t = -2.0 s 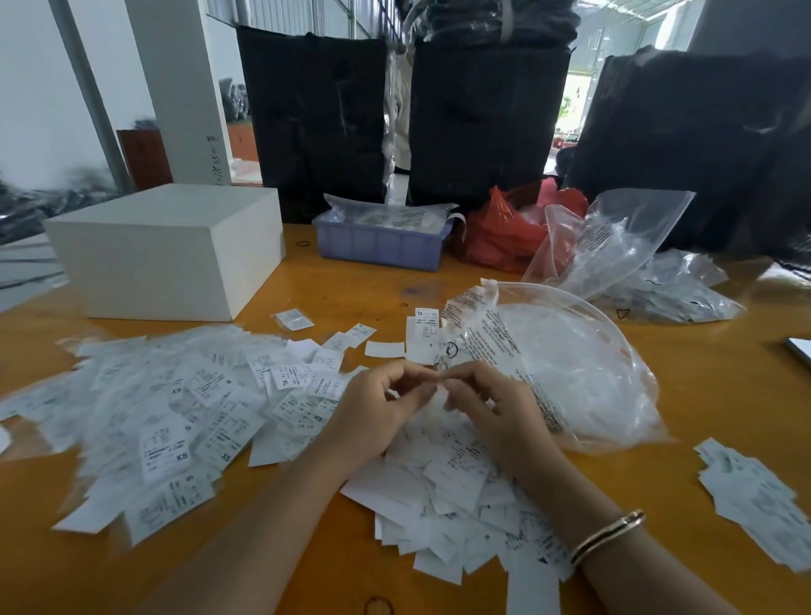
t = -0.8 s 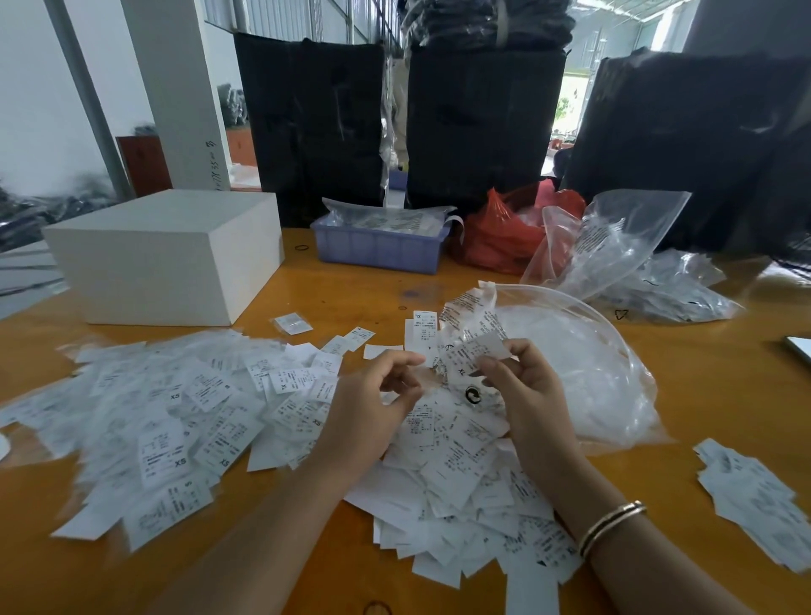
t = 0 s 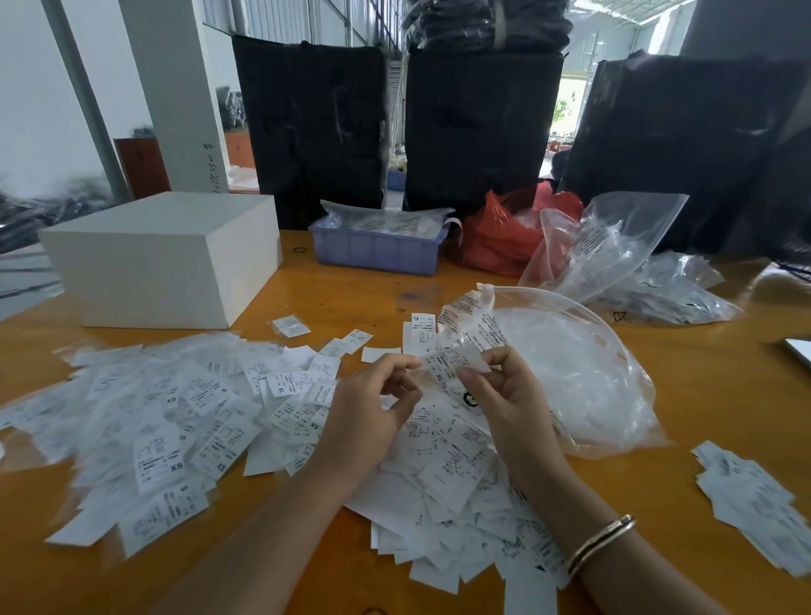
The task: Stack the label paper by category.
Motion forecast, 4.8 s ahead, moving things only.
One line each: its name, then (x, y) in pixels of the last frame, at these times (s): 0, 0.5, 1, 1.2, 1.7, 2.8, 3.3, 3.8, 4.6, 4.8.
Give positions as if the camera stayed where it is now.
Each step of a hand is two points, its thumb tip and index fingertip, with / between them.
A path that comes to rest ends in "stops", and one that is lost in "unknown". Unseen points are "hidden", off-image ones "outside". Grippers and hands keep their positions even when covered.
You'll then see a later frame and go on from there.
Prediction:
white printed label: (456, 363) (448, 370) (459, 365) (454, 367) (452, 376) (422, 387) (421, 385) (410, 390) (294, 380) (271, 378)
small clear plastic sleeve: (418, 383) (418, 385) (422, 389) (417, 388) (423, 388) (420, 393) (418, 391) (410, 392) (296, 382) (274, 380)
left hand: (420, 390)/(422, 361) (423, 380)/(429, 357) (423, 383)/(430, 369) (418, 377)/(426, 366) (420, 379)/(425, 370) (424, 382)/(424, 369) (425, 382)/(427, 370) (409, 369)/(416, 368) (373, 388)/(387, 375) (353, 380)/(369, 367)
right hand: (456, 368)/(470, 372) (448, 376)/(455, 376) (458, 371)/(458, 379) (450, 371)/(456, 388) (443, 381)/(453, 397) (434, 390)/(431, 388) (436, 394)/(428, 382) (439, 397)/(410, 384) (535, 371)/(532, 370) (542, 362)/(536, 370)

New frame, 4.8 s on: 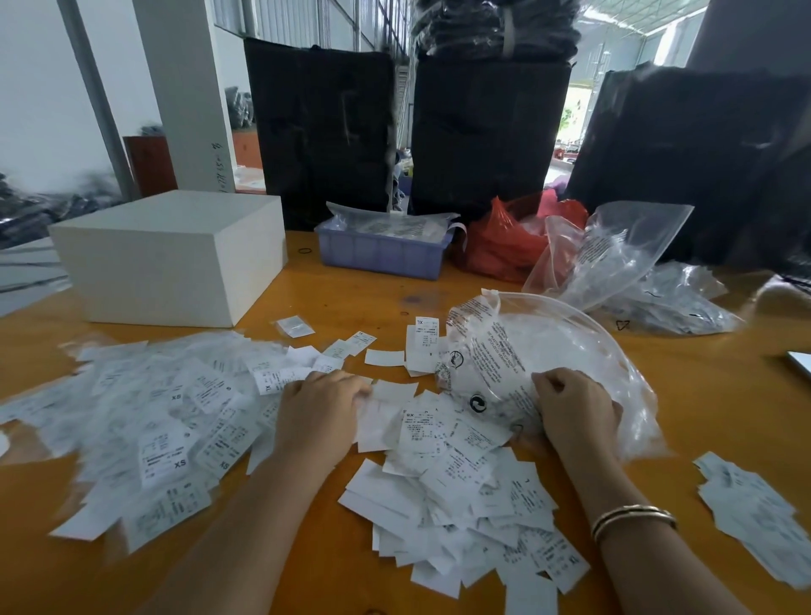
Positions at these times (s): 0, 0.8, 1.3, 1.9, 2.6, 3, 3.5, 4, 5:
white printed label: hidden hidden hidden (440, 411) (444, 371) (449, 370) (457, 374) (457, 386) (458, 366)
small clear plastic sleeve: hidden (431, 395) (390, 373) (403, 378) (418, 384) (422, 385) (425, 388) (427, 393) (418, 388)
left hand: (356, 382)/(372, 369) (429, 391)/(431, 406) (382, 364)/(390, 360) (406, 366)/(402, 368) (425, 385)/(420, 379) (428, 385)/(424, 378) (428, 388)/(426, 382) (433, 396)/(433, 390) (422, 378)/(420, 371)
right hand: (545, 369)/(539, 376) (441, 386)/(443, 399) (469, 392)/(439, 384) (426, 403)/(435, 403) (461, 373)/(473, 369) (467, 372)/(477, 368) (456, 378)/(454, 361) (432, 387)/(439, 367) (479, 368)/(483, 360)

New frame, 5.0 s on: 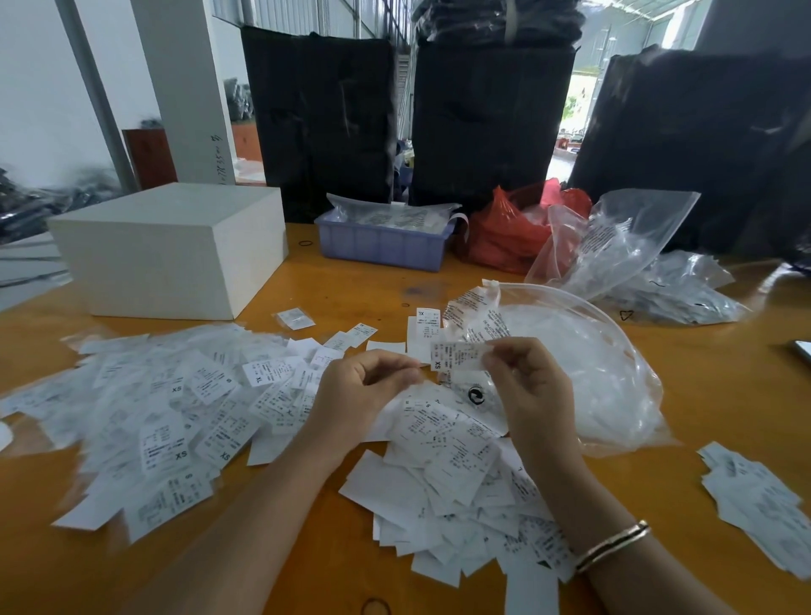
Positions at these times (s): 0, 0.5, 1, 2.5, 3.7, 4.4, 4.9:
white printed label: (459, 356) (442, 371) (442, 373) (442, 388) hidden hidden hidden
small clear plastic sleeve: (418, 379) (421, 381) (425, 381) (437, 391) hidden hidden hidden
left hand: (422, 369)/(420, 362) (419, 369)/(420, 365) (420, 369)/(421, 370) (420, 382)/(436, 372) (368, 355)/(359, 335) (392, 353)/(393, 345) (404, 353)/(408, 351)
right hand: (480, 358)/(484, 350) (467, 369)/(467, 360) (467, 367)/(464, 358) (461, 381)/(447, 373) (463, 378)/(464, 340) (428, 419)/(400, 388) (426, 420)/(401, 392)

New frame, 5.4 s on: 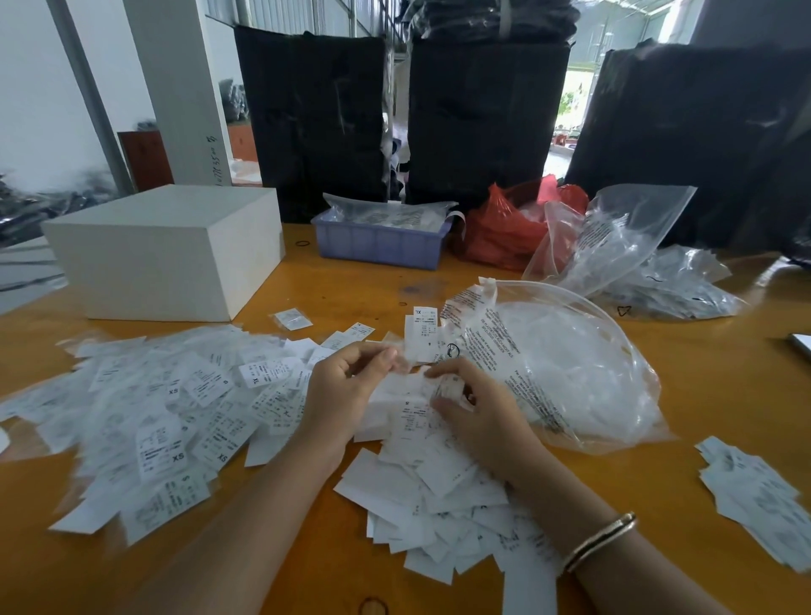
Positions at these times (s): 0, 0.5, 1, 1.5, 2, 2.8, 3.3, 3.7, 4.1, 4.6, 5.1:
white printed label: (444, 388) (505, 353) (492, 360) (465, 367) (463, 363) (423, 388) (396, 400) (347, 403) hidden hidden hidden
small clear plastic sleeve: (403, 359) (424, 371) (428, 375) (427, 374) (424, 371) (415, 391) (395, 400) (346, 403) hidden hidden hidden
small clear plastic sleeve: hidden hidden hidden hidden hidden hidden hidden hidden hidden (444, 377) (405, 346)
left hand: (393, 345)/(398, 349) (415, 369)/(415, 363) (424, 371)/(425, 366) (421, 369)/(421, 365) (409, 357)/(420, 360) (414, 362)/(419, 366) (399, 357)/(396, 355) (338, 351)/(331, 337) (408, 380)/(421, 375) (426, 365)/(431, 343) (388, 349)/(392, 349)
right hand: (425, 396)/(419, 376) (478, 347)/(466, 355) (470, 352)/(483, 358) (455, 361)/(471, 367) (460, 356)/(456, 362) (440, 371)/(440, 323) (425, 406)/(422, 329) (543, 381)/(532, 366) (542, 358)/(534, 364) (455, 366)/(452, 366) (406, 416)/(399, 380)

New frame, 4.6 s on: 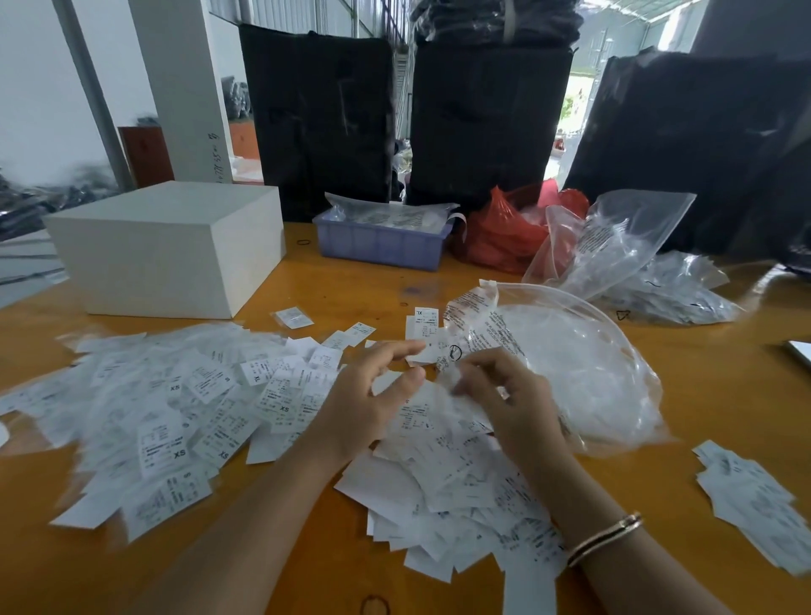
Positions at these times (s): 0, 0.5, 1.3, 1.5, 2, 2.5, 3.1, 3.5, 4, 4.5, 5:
white printed label: hidden hidden (433, 402) (449, 384) (440, 377) (442, 361) (464, 359) (468, 362) (446, 361) (395, 382) hidden
small clear plastic sleeve: (446, 378) (407, 346) (386, 347) (390, 352) (397, 372) (410, 359) (427, 386) (427, 386) (431, 379) (395, 385) hidden
left hand: (430, 365)/(434, 344) (391, 349)/(395, 349) (385, 335)/(389, 342) (379, 355)/(393, 345) (412, 368)/(409, 362) (411, 358)/(411, 361) (436, 392)/(425, 388) (432, 392)/(426, 382) (431, 379)/(431, 374) (394, 354)/(394, 353) (380, 366)/(384, 351)
right hand: (458, 367)/(454, 367) (408, 416)/(400, 380) (415, 404)/(417, 394) (431, 387)/(433, 359) (437, 373)/(437, 387) (449, 368)/(444, 374) (468, 366)/(466, 361) (476, 363)/(471, 367) (454, 368)/(450, 343) (514, 351)/(501, 320) (539, 378)/(532, 366)

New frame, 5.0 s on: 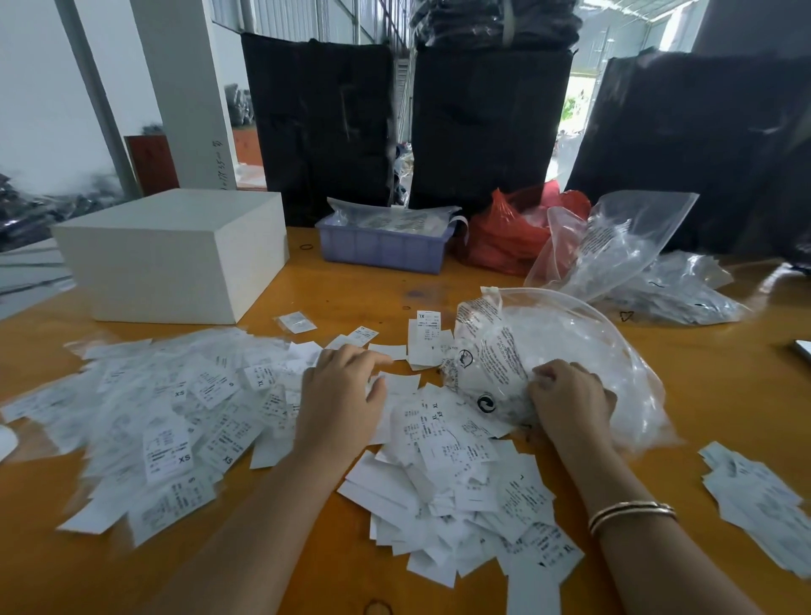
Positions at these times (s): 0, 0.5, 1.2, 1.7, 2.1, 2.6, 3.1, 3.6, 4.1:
white printed label: hidden hidden hidden (440, 386) (471, 361) (467, 362) (455, 369) (460, 370) (452, 375)
small clear plastic sleeve: hidden (533, 350) (409, 346) (400, 350) (401, 351) (422, 382) (426, 387) (427, 384) (432, 381)
left hand: (383, 369)/(386, 354) (416, 377)/(427, 367) (390, 352)/(398, 352) (380, 345)/(394, 342) (389, 350)/(397, 348) (429, 382)/(420, 381) (439, 389)/(425, 377) (437, 386)/(428, 375) (434, 385)/(428, 377)
right hand: (542, 381)/(535, 368) (542, 343)/(535, 337) (406, 429)/(402, 397) (437, 389)/(454, 415) (467, 365)/(461, 367) (465, 364)/(458, 366) (454, 373)/(454, 371) (463, 369)/(462, 372) (460, 377)/(454, 380)

